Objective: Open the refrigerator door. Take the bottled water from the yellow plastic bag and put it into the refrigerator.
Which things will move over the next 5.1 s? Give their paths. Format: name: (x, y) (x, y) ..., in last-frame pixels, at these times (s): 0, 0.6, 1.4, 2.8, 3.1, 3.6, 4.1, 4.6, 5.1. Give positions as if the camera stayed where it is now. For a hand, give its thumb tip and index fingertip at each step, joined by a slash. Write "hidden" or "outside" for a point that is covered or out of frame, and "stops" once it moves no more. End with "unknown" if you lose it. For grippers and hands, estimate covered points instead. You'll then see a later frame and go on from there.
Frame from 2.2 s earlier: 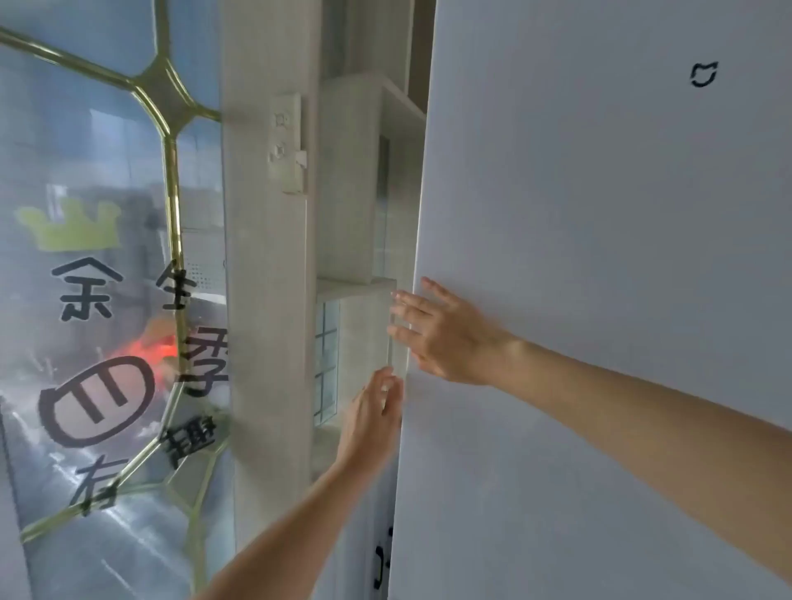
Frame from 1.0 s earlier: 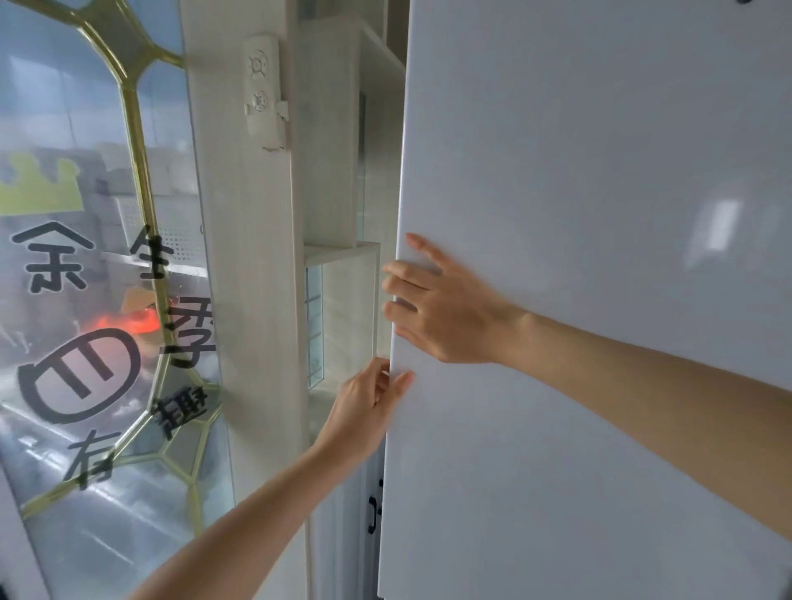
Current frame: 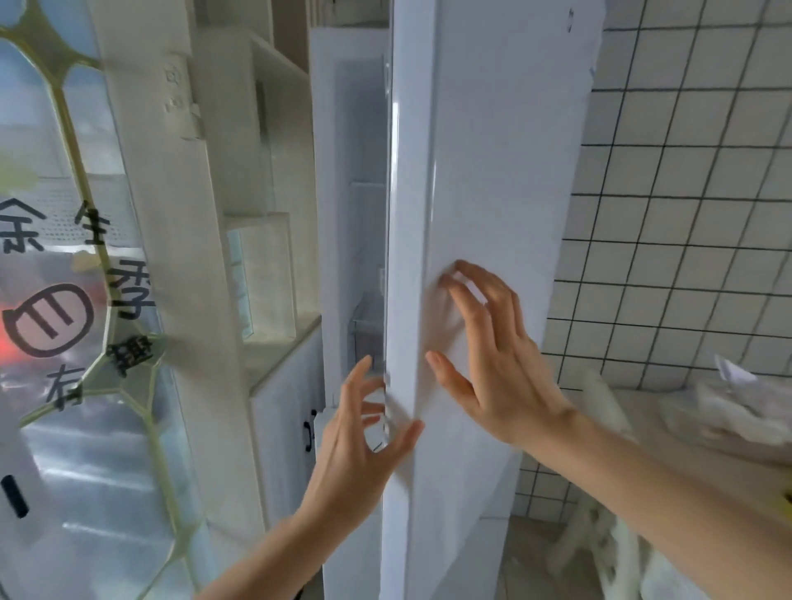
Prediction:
white upper refrigerator door: (476, 272) (627, 320) (720, 349) (638, 473) stops
yellow plastic bag: (787, 501) (787, 501) (787, 501) (787, 501) outside outside outside outside outside
left hand: (422, 429)/(375, 356) (771, 537)/(664, 433) outside outside outside outside outside outside outside/(774, 497)
right hand: (429, 342)/(449, 277) outside outside outside outside outside outside outside outside

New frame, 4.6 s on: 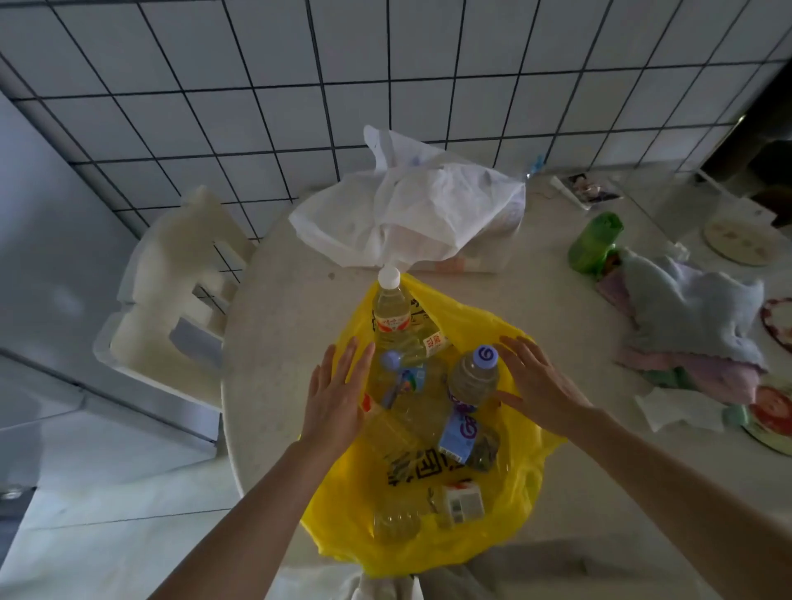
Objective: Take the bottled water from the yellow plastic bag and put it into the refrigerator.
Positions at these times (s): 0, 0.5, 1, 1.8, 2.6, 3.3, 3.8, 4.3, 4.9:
white-capped water bottle with red label: (392, 317) (392, 317) (394, 308) (354, 320) outside outside hidden hidden outside
purple-capped water bottle: (471, 381) (471, 381) (477, 376) (472, 368) outside outside hidden hidden outside
left hand: (371, 401)/(366, 342) (350, 372)/(339, 335) (408, 323)/(384, 286) (381, 323)/(342, 299) outside outside unknown
right hand: (492, 394)/(497, 342) (500, 380)/(494, 335) (482, 405)/(466, 351) (452, 399)/(475, 343) outside/(423, 579) outside outside outside outside

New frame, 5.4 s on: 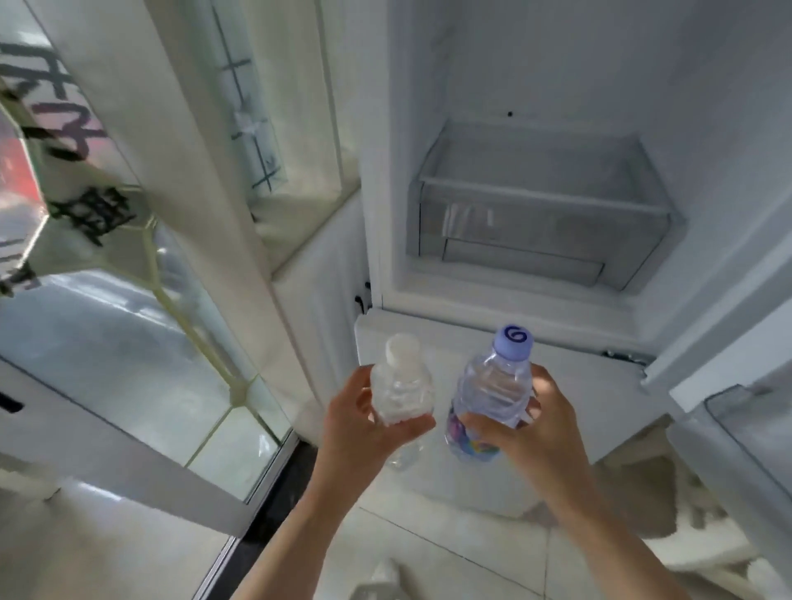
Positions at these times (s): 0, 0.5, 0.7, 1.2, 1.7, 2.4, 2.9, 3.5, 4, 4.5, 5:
white-capped water bottle with red label: (402, 396) (467, 155) (491, 93) (503, 85) (510, 89) (485, 74) (476, 57) (476, 55) (476, 55) hidden hidden
purple-capped water bottle: (491, 393) (573, 219) (591, 161) (573, 153) (558, 159) (530, 126) (509, 111) (514, 109) (514, 109) (514, 109) hidden
left hand: (434, 429)/(400, 380) (488, 190)/(470, 151) (513, 116)/(495, 75) (521, 94)/(510, 63) (527, 103)/(514, 66) (496, 127)/(470, 88) (487, 103)/(475, 81) (481, 110)/(470, 94) (539, 189)/(548, 176) (582, 479)/(600, 475) outside
right hand: (466, 419)/(487, 389) (519, 196)/(563, 163) (543, 129)/(587, 99) (550, 112)/(588, 91) (536, 120)/(573, 97) (519, 122)/(546, 92) (506, 101)/(523, 86) (540, 101)/(559, 92) (598, 212)/(616, 194) (634, 543)/(659, 528) outside

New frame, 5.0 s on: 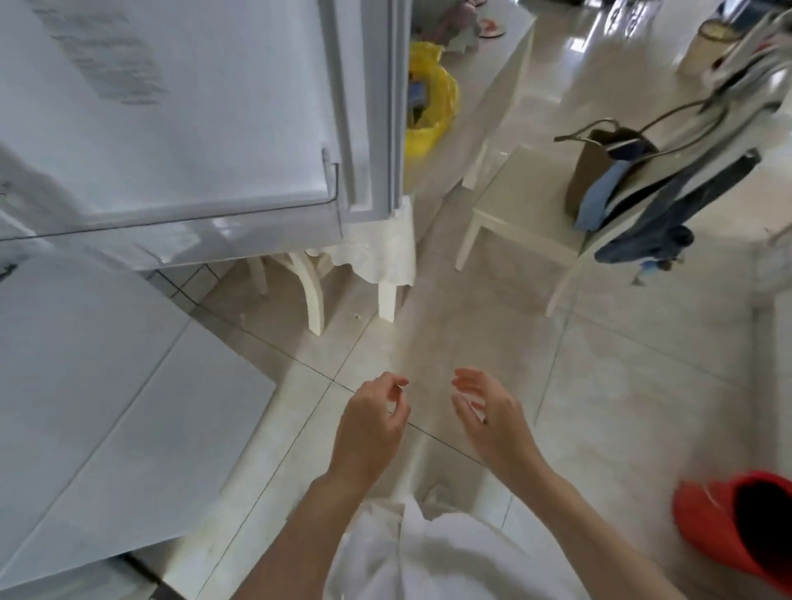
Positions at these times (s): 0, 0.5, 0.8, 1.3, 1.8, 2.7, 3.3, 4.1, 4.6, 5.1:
yellow plastic bag: (428, 99) (428, 99) (428, 99) (428, 99) (428, 99) (397, 96) (394, 113) stops
purple-capped water bottle with lettered label: (417, 95) (417, 95) (417, 95) (417, 95) (417, 95) (417, 95) (400, 91) (395, 96) (396, 77) (414, 75)
purple-capped water bottle: hidden (366, 93) (366, 93) (366, 93) (366, 93) (366, 93) (365, 92) (381, 86) (382, 59) (405, 38)
left hand: (403, 393)/(408, 381) (471, 302)/(475, 297) (476, 220)/(478, 213) (455, 155)/(454, 152) (464, 108)/(458, 108) (418, 84)/(390, 104) (415, 78)/(386, 93) (408, 85)/(377, 99) (410, 57)/(372, 89) (425, 55)/(390, 78)
right hand: (454, 396)/(453, 374) (548, 309)/(549, 291) (525, 207)/(525, 194) (502, 142)/(497, 134) (492, 89)/(482, 85) (383, 51)/(375, 51) (377, 92)/(351, 84) (388, 88)/(373, 86) (392, 60)/(367, 60) (423, 29)/(388, 50)

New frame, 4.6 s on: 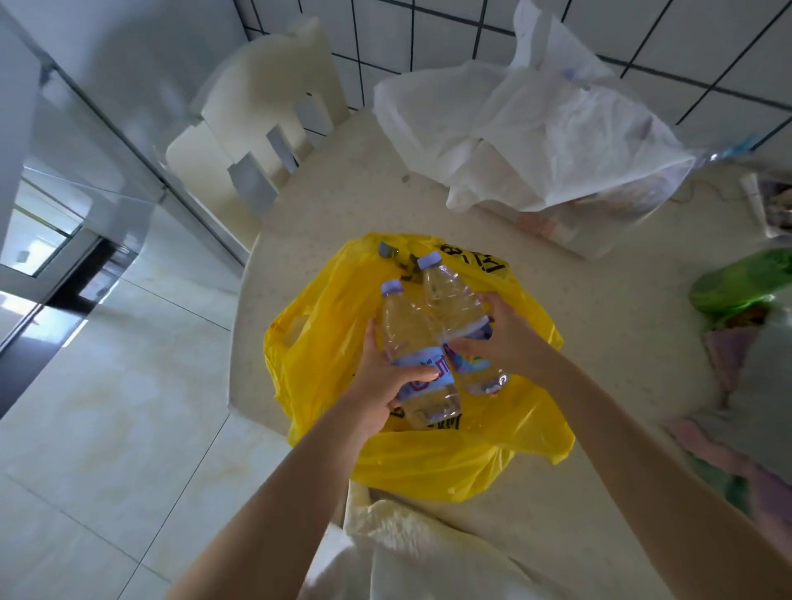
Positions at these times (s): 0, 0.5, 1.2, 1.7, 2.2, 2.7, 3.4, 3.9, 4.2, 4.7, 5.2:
purple-capped water bottle with lettered label: (417, 356) (294, 382) outside outside outside outside outside outside outside outside outside
purple-capped water bottle: (463, 324) (360, 355) outside outside outside outside outside outside outside outside outside
left hand: (445, 377)/(391, 317) (315, 402)/(295, 338) outside outside outside outside outside outside outside outside outside
right hand: (447, 343)/(469, 299) (347, 390)/(361, 326) outside outside outside outside outside outside outside outside outside

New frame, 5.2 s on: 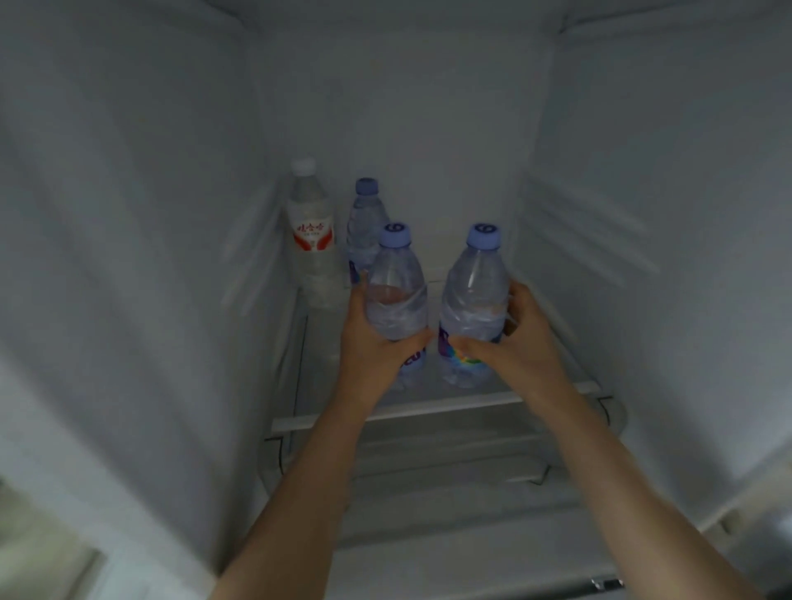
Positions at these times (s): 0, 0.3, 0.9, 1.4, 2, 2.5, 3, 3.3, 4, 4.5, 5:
purple-capped water bottle with lettered label: (397, 307) (399, 306) (414, 282) (421, 247) (420, 244) (421, 243) (421, 243) (421, 243) hidden hidden hidden
purple-capped water bottle: (473, 307) (481, 310) (471, 288) (472, 250) (469, 242) (467, 238) (467, 238) (467, 238) hidden hidden hidden
left hand: (426, 330)/(387, 287) (427, 336)/(391, 284) (433, 340)/(399, 298) (434, 291)/(407, 275) (430, 294)/(408, 279) (434, 359)/(431, 334) outside outside unknown
right hand: (454, 341)/(481, 287) (464, 342)/(484, 291) (455, 345)/(485, 292) (459, 297)/(487, 260) (457, 296)/(484, 275) (507, 371)/(520, 341) outside outside unknown

